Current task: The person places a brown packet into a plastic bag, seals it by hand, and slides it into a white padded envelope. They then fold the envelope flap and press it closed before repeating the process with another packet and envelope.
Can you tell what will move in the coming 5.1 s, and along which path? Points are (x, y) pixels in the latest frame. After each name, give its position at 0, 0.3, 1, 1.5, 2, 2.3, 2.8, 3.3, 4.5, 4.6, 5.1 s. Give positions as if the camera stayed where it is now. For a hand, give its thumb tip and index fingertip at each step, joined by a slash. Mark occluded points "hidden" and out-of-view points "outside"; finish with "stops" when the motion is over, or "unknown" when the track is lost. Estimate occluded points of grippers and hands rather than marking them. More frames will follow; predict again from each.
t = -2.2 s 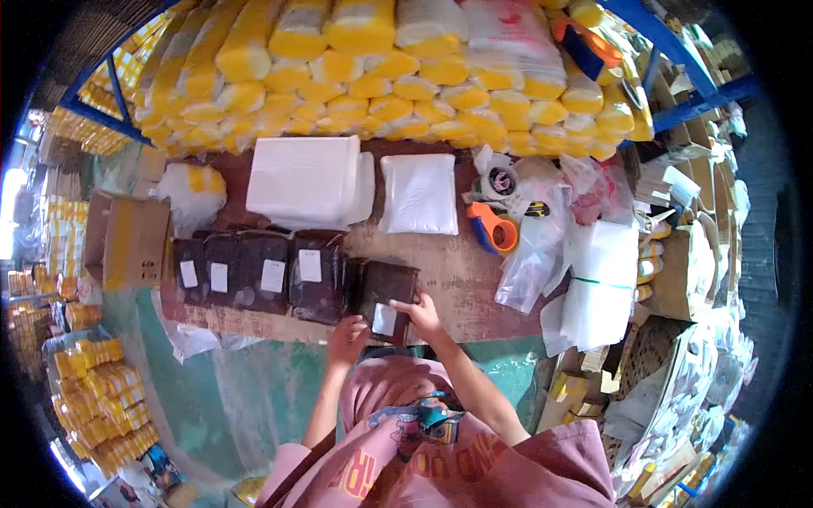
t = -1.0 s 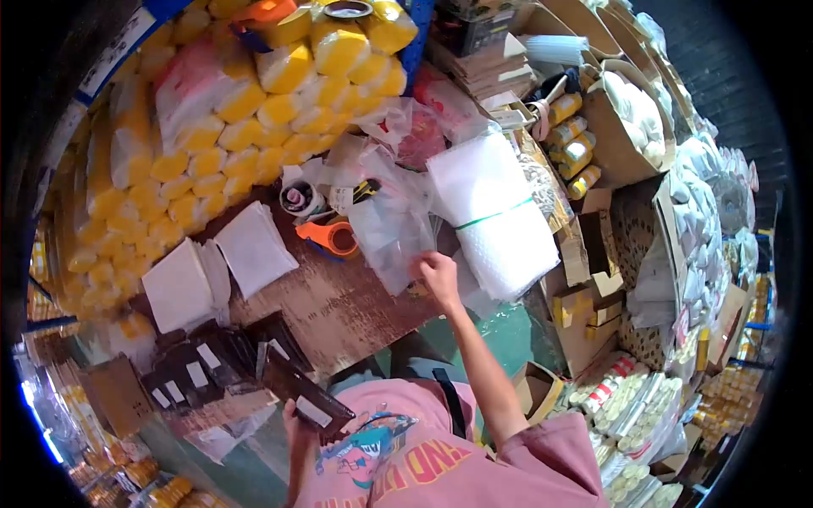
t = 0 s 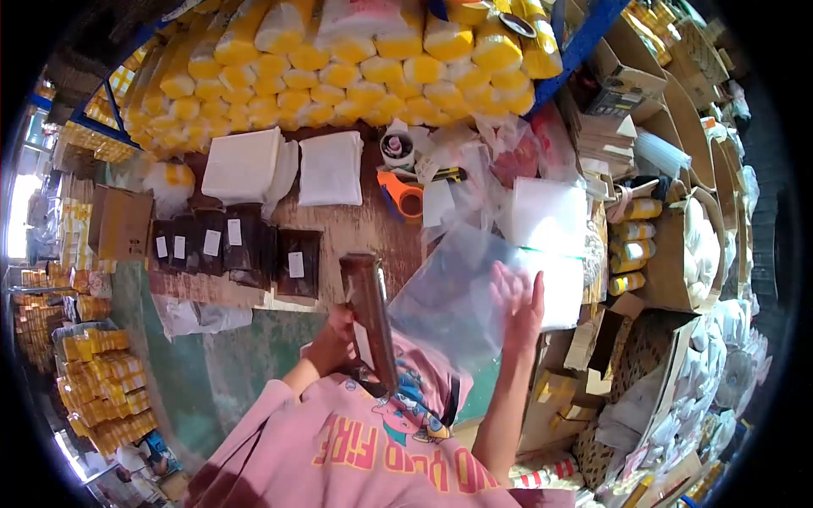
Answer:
brown packet with white label: (368, 320) (377, 308) (367, 293) (371, 306) (376, 323) (378, 329) (329, 308) (297, 346) (312, 392) (316, 392) (313, 381)
clear zip plastic bag: (460, 298) (446, 328) (422, 294) (430, 291) (421, 280) (416, 276) (376, 275) (332, 347) (316, 354) (321, 355) (331, 331)
left hand: (345, 314)/(370, 307) (357, 309)/(385, 306) (344, 293)/(368, 293) (357, 309)/(373, 308) (354, 328)/(373, 312) (359, 336)/(377, 312) (309, 319)/(333, 291) (268, 352)/(325, 326) (290, 390)/(311, 369) (291, 387)/(312, 370) (271, 378)/(306, 359)
right hand: (537, 277)/(512, 271) (466, 369)/(429, 337) (434, 322)/(427, 315) (432, 312)/(430, 308) (413, 309)/(417, 312) (398, 302)/(410, 298) (377, 294)/(398, 291) (313, 340)/(345, 315) (320, 362)/(343, 355) (324, 356)/(348, 350) (333, 343)/(357, 330)

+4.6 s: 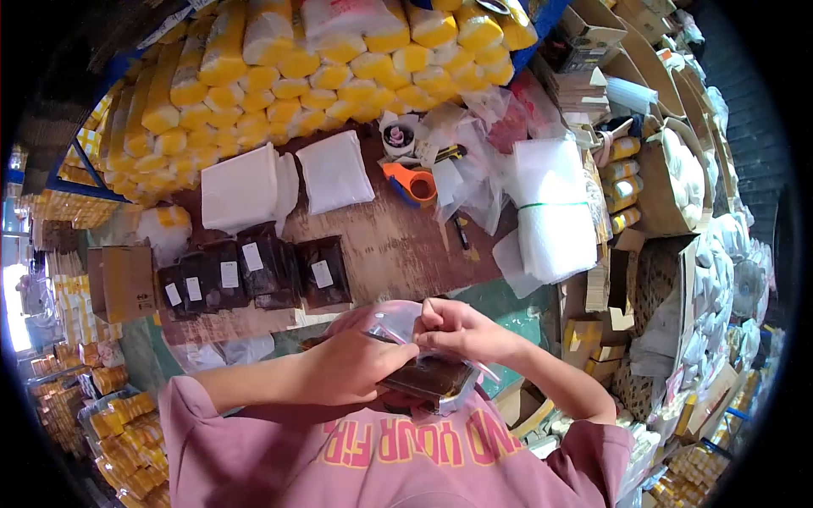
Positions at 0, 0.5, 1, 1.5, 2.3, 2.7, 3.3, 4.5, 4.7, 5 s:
brown packet with white label: (423, 377) (412, 369) (409, 367) (405, 372) (401, 373) (398, 357) (382, 313) (340, 298) (336, 293) (332, 293)
clear zip plastic bag: (417, 340) (418, 315) (432, 305) (407, 295) (448, 291) (444, 265) (421, 209) (351, 181) (347, 174) (343, 186)
left hand: (394, 383)/(414, 357) (366, 383)/(399, 350) (374, 381)/(406, 349) (374, 380)/(406, 349) (394, 381)/(425, 361) (379, 369)/(414, 322) (388, 291)/(394, 237) (324, 265)/(327, 237) (316, 253)/(321, 235) (326, 280)/(314, 248)
right hand: (418, 340)/(440, 327) (426, 324)/(442, 306) (464, 271)/(468, 259) (431, 272)/(435, 260) (474, 267)/(464, 252) (473, 240)/(466, 225) (425, 238)/(427, 228) (421, 236)/(423, 243) (407, 248)/(410, 249) (399, 282)/(387, 244)

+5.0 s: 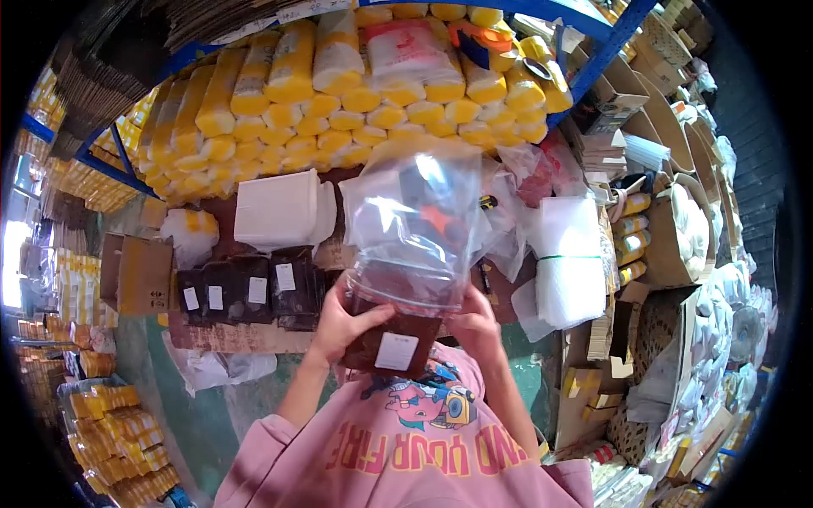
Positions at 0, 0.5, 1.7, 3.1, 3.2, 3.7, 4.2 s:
brown packet with white label: (394, 320) (412, 313) (418, 328) (420, 314) stops
clear zip plastic bag: (413, 226) (424, 251) (418, 324) (420, 312) (420, 312) (420, 303) (419, 304)
left hand: (392, 307)/(380, 278) (393, 308)/(400, 304) (408, 320)/(416, 323) (397, 300)/(403, 315) (397, 294)/(401, 306) (397, 275)/(397, 279) (391, 282)/(387, 281)
right hand: (451, 315)/(442, 282) (428, 315)/(425, 308) (431, 321)/(435, 331) (448, 306)/(443, 314) (447, 300)/(442, 309) (446, 279)/(443, 285) (447, 283)/(443, 286)

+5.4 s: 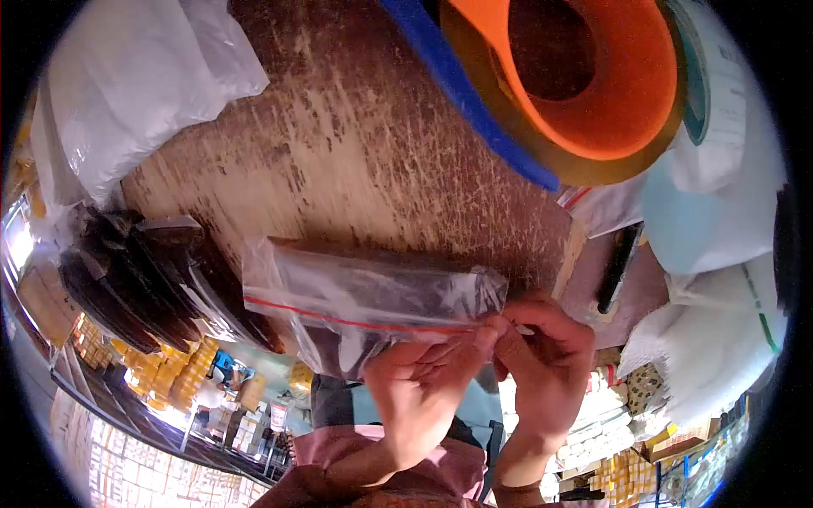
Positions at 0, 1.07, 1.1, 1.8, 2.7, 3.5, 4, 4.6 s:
brown packet with white label: (375, 298) (382, 291) (381, 291) (392, 286) (390, 293) (380, 304) (372, 305) (423, 313)
clear zip plastic bag: (375, 305) (379, 300) (378, 299) (390, 294) (388, 301) (377, 305) (376, 300) (442, 304)
left hand: (483, 344)/(480, 318) (456, 337)/(450, 319) (456, 339)/(450, 320) (464, 336)/(462, 321) (455, 341)/(457, 329) (344, 310)/(351, 299) (268, 293)/(284, 284) (334, 267)/(323, 237)
right hand: (489, 330)/(492, 318) (489, 338)/(499, 327) (487, 339)/(496, 328) (479, 332)/(488, 321) (485, 346)/(487, 331) (501, 331)/(503, 333) (504, 340)/(513, 335) (527, 347)/(525, 351)

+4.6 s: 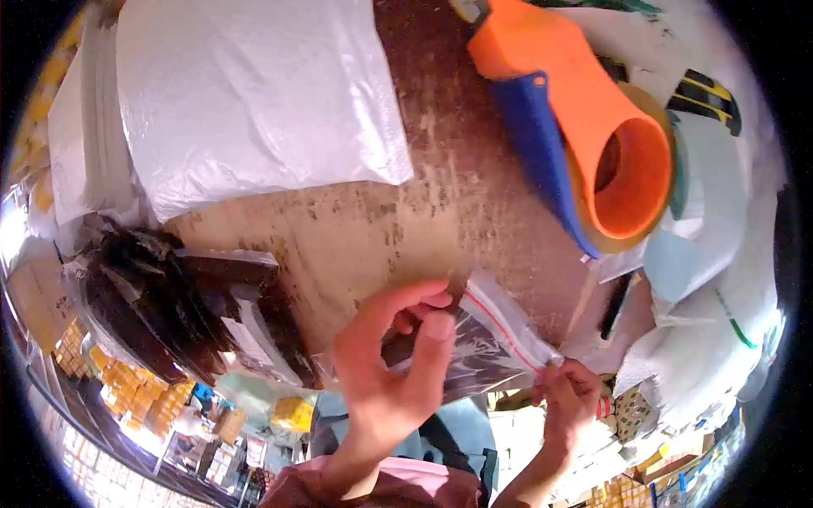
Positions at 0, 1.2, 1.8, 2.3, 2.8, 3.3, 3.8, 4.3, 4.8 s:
brown packet with white label: (464, 349) outside outside outside outside outside outside outside hidden
clear zip plastic bag: (480, 340) outside outside outside outside outside (447, 507) outside hidden
white padded envelope: (86, 127) (86, 127) (86, 127) (86, 127) (86, 127) (86, 127) (81, 129) (29, 145) hidden
left hand: (446, 310)/(433, 286) outside outside/(273, 502) outside/(373, 506) outside outside (93, 155)/(69, 139) (21, 225)/(20, 220) unknown
right hand: (551, 370)/(549, 373) outside outside outside outside (427, 490)/(389, 452) outside/(491, 496) outside unknown

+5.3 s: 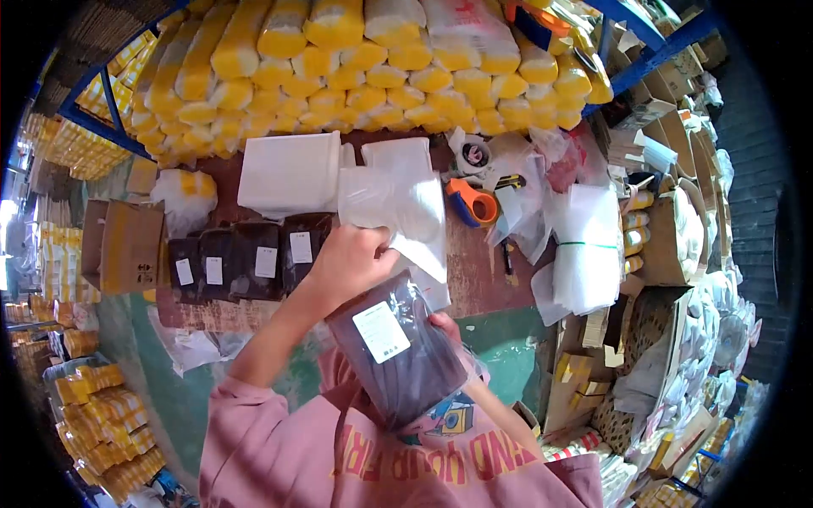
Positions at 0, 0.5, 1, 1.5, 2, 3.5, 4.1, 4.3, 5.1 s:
brown packet with white label: (396, 351) (420, 350) (432, 344) (442, 330) (442, 329) (437, 317) (432, 333) (430, 347) (426, 328)
clear zip plastic bag: (396, 351) (420, 350) (432, 344) (442, 330) (442, 329) (439, 319) (432, 335) (430, 349) (426, 331)
white padded envelope: (394, 222) (418, 219) (448, 209) (470, 195) (438, 201) (428, 230) (441, 239) (432, 253) (421, 285)
left hand: (391, 250)/(381, 248) (375, 290)/(390, 283) (395, 278)/(399, 267) (400, 254)/(397, 234) (388, 289)/(393, 280) (433, 292)/(426, 264) (427, 293)/(419, 272) (424, 310)/(417, 291) (412, 296)/(422, 301)
right hand: (446, 319)/(402, 307) (470, 331)/(430, 314) (478, 330)/(438, 313) (486, 322)/(447, 305) (487, 315)/(449, 301) (491, 307)/(475, 309) (452, 299)/(447, 281) (450, 311)/(447, 293) (445, 297)/(435, 299)

